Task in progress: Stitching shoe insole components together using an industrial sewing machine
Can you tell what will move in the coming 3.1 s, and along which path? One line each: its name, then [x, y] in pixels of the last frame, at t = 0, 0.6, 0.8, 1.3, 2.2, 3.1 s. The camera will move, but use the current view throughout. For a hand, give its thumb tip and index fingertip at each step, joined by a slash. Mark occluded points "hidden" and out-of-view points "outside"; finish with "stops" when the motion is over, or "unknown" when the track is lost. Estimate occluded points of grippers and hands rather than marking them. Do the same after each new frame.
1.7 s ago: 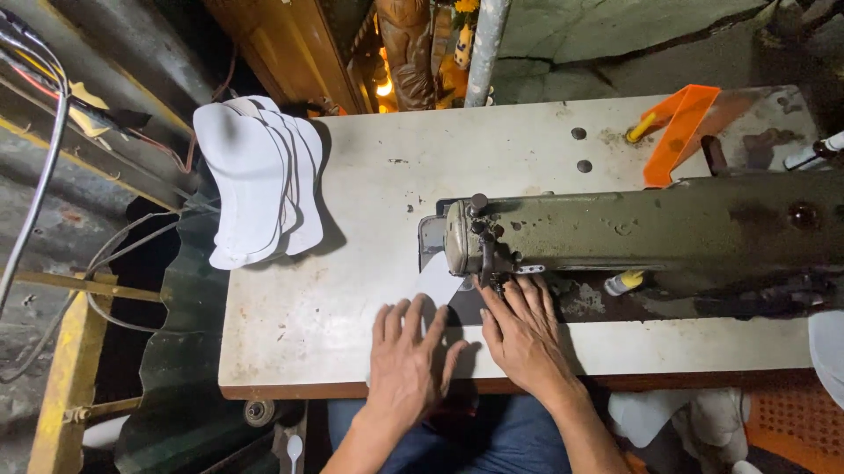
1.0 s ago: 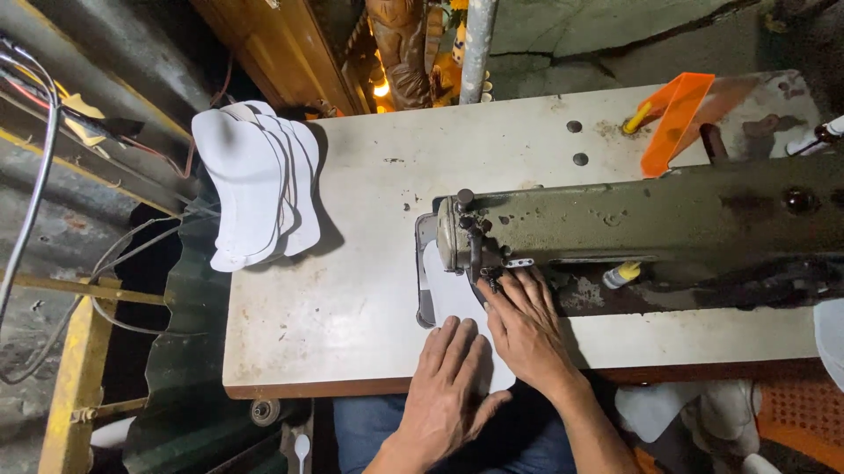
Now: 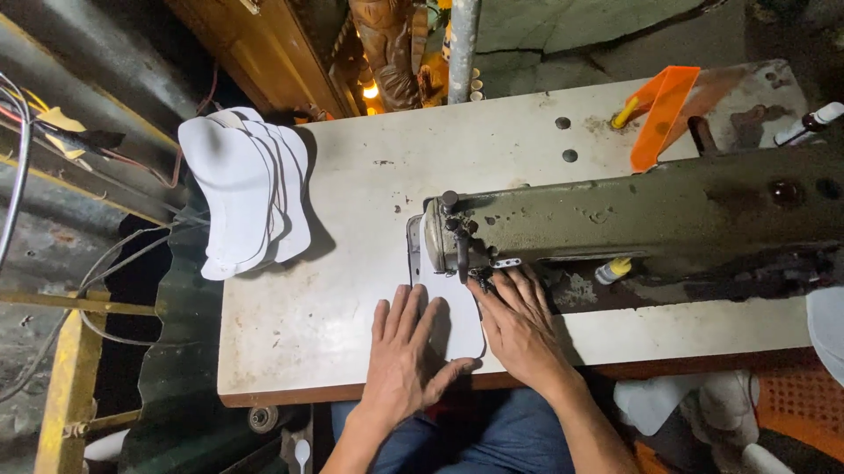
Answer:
white insole piece: [446, 288] [447, 277] [445, 270] [442, 249] [413, 237] [402, 256]
left hand: [472, 363]/[436, 297] [458, 347]/[429, 268] [463, 339]/[432, 269] [459, 322]/[431, 259] [456, 316]/[429, 267] [439, 309]/[417, 273]
right hand: [485, 311]/[471, 280] [481, 309]/[469, 277] [482, 306]/[472, 284] [482, 307]/[474, 288] [483, 309]/[480, 295] [484, 308]/[481, 292]

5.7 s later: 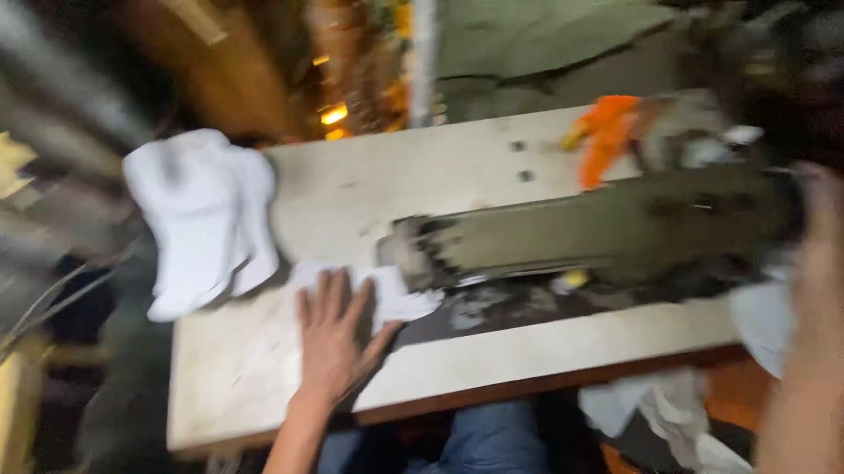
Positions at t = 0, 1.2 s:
left hand: [396, 326]/[371, 281] [398, 316]/[374, 260]
right hand: [816, 184]/[800, 166] [820, 219]/[820, 192]

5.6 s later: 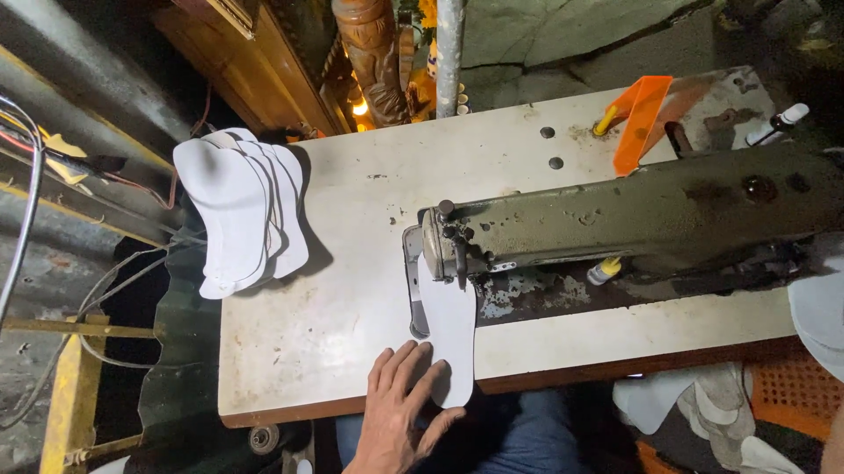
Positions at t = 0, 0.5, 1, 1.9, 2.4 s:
left hand: [465, 410]/[443, 365] [463, 404]/[442, 359] [462, 400]/[439, 352] [460, 392]/[441, 343] [463, 384]/[445, 337]

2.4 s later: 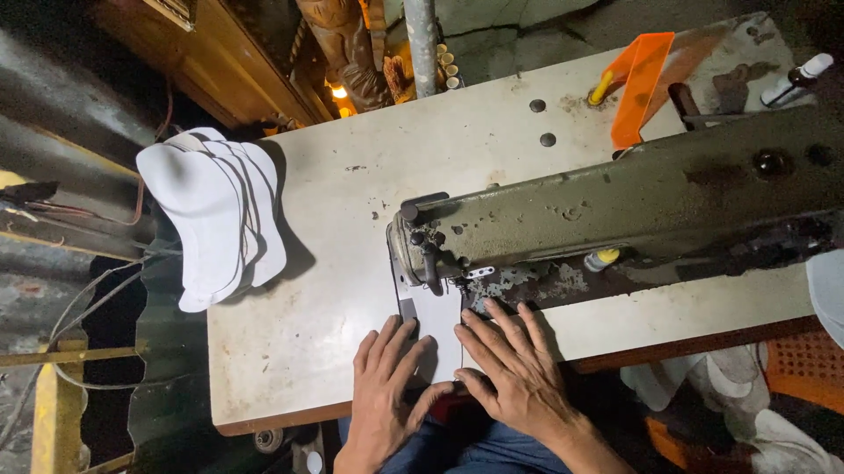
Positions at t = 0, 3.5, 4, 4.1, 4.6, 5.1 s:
white insole piece: [434, 308] [421, 293] [420, 289] [421, 289] [421, 285] [412, 283]
white insole piece: [828, 290] [828, 290] [807, 337] [804, 343] [795, 364] [504, 420]
left hand: [450, 385]/[429, 337] [440, 359]/[417, 329] [440, 351]/[417, 322] [440, 350]/[417, 320] [438, 348]/[417, 320] [432, 348]/[426, 327]
right hand: [456, 372]/[455, 327] outside unknown

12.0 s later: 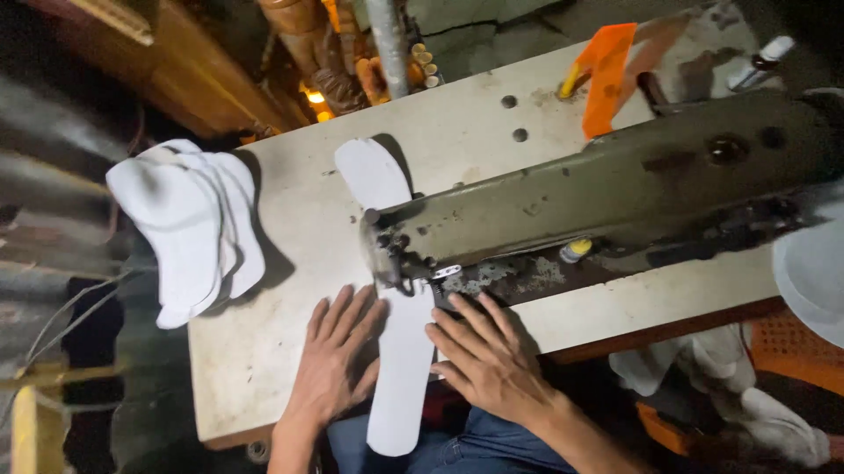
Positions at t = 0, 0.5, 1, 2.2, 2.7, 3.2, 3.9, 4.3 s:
white insole piece: [378, 195] [378, 195] [378, 195] [378, 195] [378, 195] [378, 195] [351, 182] [313, 201]
white insole piece: [405, 355] [433, 286] [416, 320] [411, 335] [410, 333] [409, 330] [393, 320] [390, 318]
right hand: [433, 365]/[429, 325] [459, 363]/[452, 308] [455, 355]/[450, 324] [434, 360]/[436, 309] [433, 360]/[435, 306] [432, 357]/[434, 302] [424, 359]/[422, 306] [424, 359]/[420, 309]

